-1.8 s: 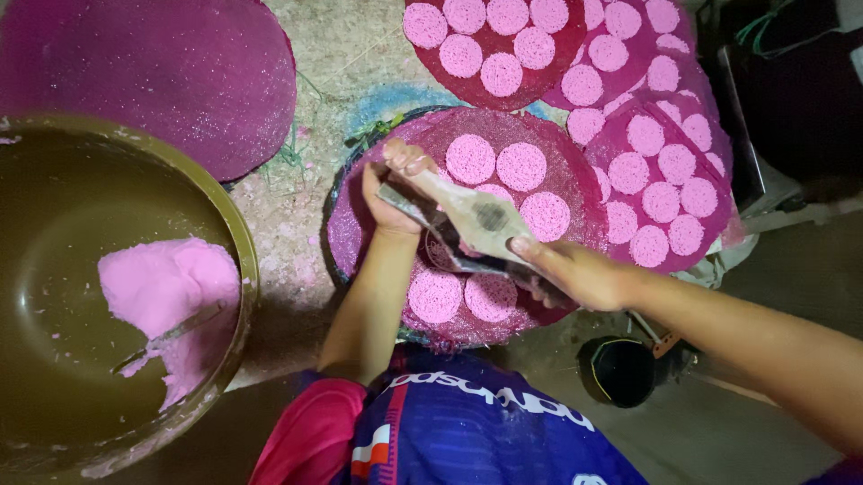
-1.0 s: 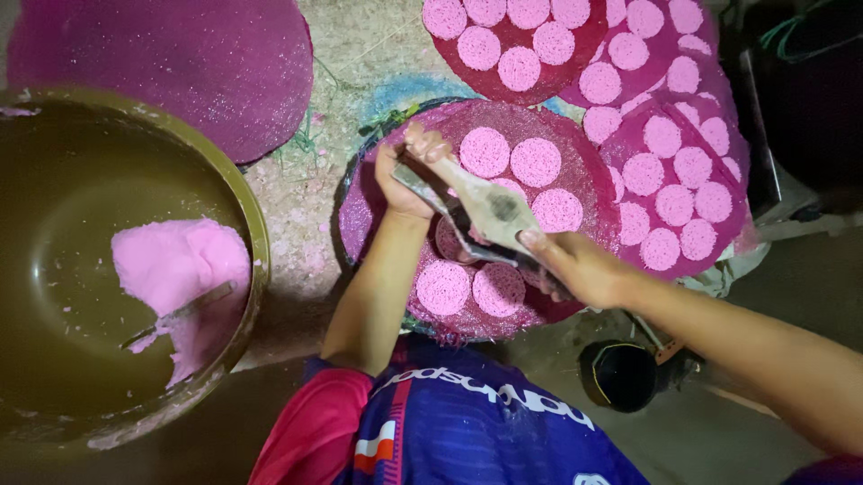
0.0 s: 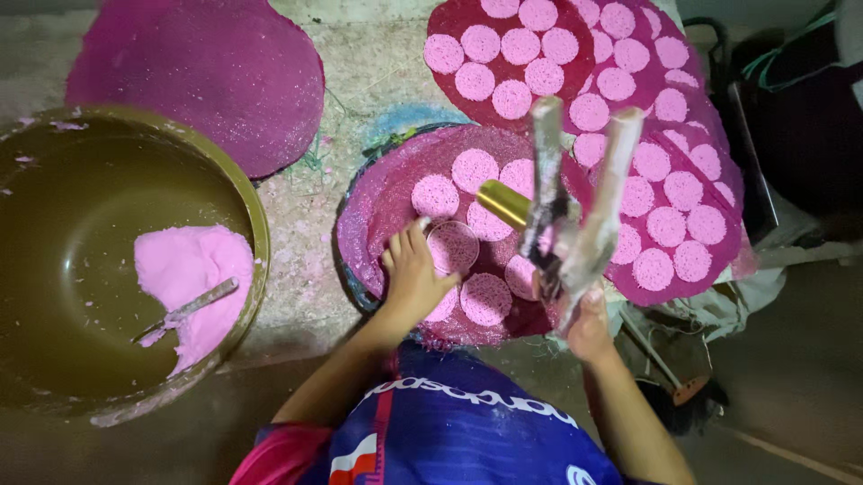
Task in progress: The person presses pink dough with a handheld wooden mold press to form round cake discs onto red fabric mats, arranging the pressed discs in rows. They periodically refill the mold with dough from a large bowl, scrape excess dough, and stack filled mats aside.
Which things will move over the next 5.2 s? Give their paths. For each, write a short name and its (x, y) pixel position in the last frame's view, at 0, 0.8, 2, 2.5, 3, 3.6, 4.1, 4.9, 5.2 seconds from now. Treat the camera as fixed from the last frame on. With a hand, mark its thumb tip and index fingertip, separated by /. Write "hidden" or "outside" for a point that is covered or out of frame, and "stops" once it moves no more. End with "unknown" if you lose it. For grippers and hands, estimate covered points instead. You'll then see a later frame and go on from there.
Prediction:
wooden dough press with brass nozzle: (564, 232) (592, 239) (415, 209) (389, 214) (401, 201) (500, 190) (507, 176) (248, 150) (248, 150)
white plastic ring mold: (452, 249) (394, 233) (390, 242) (390, 242) (390, 242) (396, 235) (344, 284) (302, 320) (303, 314)
left hand: (459, 276)/(422, 222) (411, 260)/(367, 210) (304, 182)/(333, 188) (263, 176)/(303, 188) (284, 167)/(316, 175) (406, 265)/(388, 195) (356, 323)/(331, 247) (326, 311)/(316, 276) (365, 244)/(365, 219)
right hand: (593, 296)/(547, 264) (614, 292)/(570, 259) (438, 216)/(471, 234) (418, 220)/(437, 231) (429, 206)/(452, 217) (541, 234)/(508, 241) (506, 218)/(491, 237) (352, 174)/(350, 149) (575, 213)/(586, 203)

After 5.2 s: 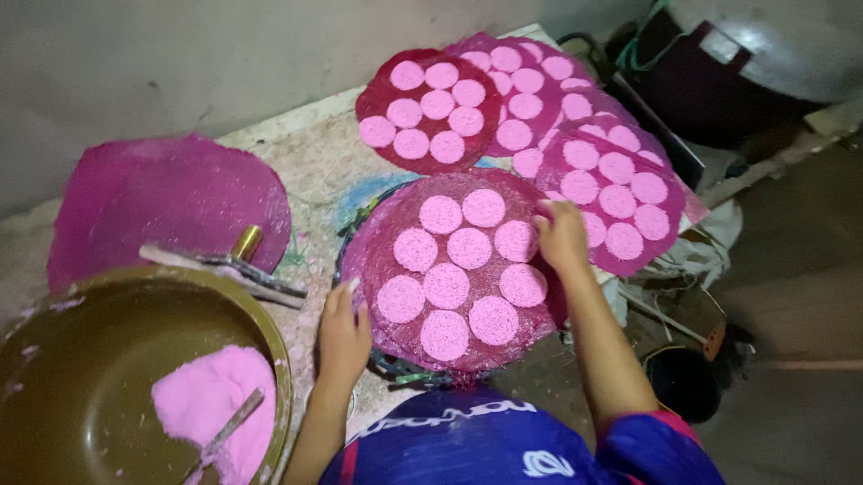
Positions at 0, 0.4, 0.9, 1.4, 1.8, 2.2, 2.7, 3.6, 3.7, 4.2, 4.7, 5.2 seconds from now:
wooden dough press with brass nozzle: (239, 267) (239, 267) (239, 267) (239, 267) (239, 267) (239, 267) (239, 267) (239, 267) (239, 267) (239, 267) (239, 267) (226, 253)
round red mesh mat with pink discs: (465, 267) (462, 259) (404, 165) (318, 132) (343, 143) stops
empty round red mesh mat: hidden hidden (476, 261) (476, 261) (476, 261) (483, 252) (441, 265) (441, 259) (454, 250) (445, 244) (428, 256) (440, 265)
round magenta mesh mat stack: (359, 267) (359, 267) (359, 267) (359, 267) (359, 267) (366, 277) (374, 269) (391, 278) (391, 270) (380, 260) (349, 269) (337, 259)
round dark-rimmed tray: (438, 283) (438, 283) (438, 283) (438, 283) (438, 283) (437, 273) (435, 270) (427, 267) (430, 265) (418, 263) (429, 256) (440, 270)
left hand: (361, 305)/(354, 282) (371, 268)/(359, 261) (300, 137)/(292, 134) (240, 81)/(230, 80) (250, 113)/(211, 86) (358, 242)/(353, 221) (356, 282)/(314, 263) (361, 302)/(339, 301) (369, 299)/(337, 298) (374, 274)/(335, 264) (343, 290)/(311, 282) (308, 385)/(282, 368)
right hand: (532, 213)/(537, 202) (538, 217)/(541, 213) (476, 92)/(479, 89) (386, 81)/(386, 74) (430, 125)/(439, 102) (474, 285)/(474, 245) (423, 313)/(412, 276) (489, 237)/(513, 182) (501, 229)/(529, 178) (497, 230)/(506, 194) (489, 244)/(490, 222) (268, 271)/(261, 254)

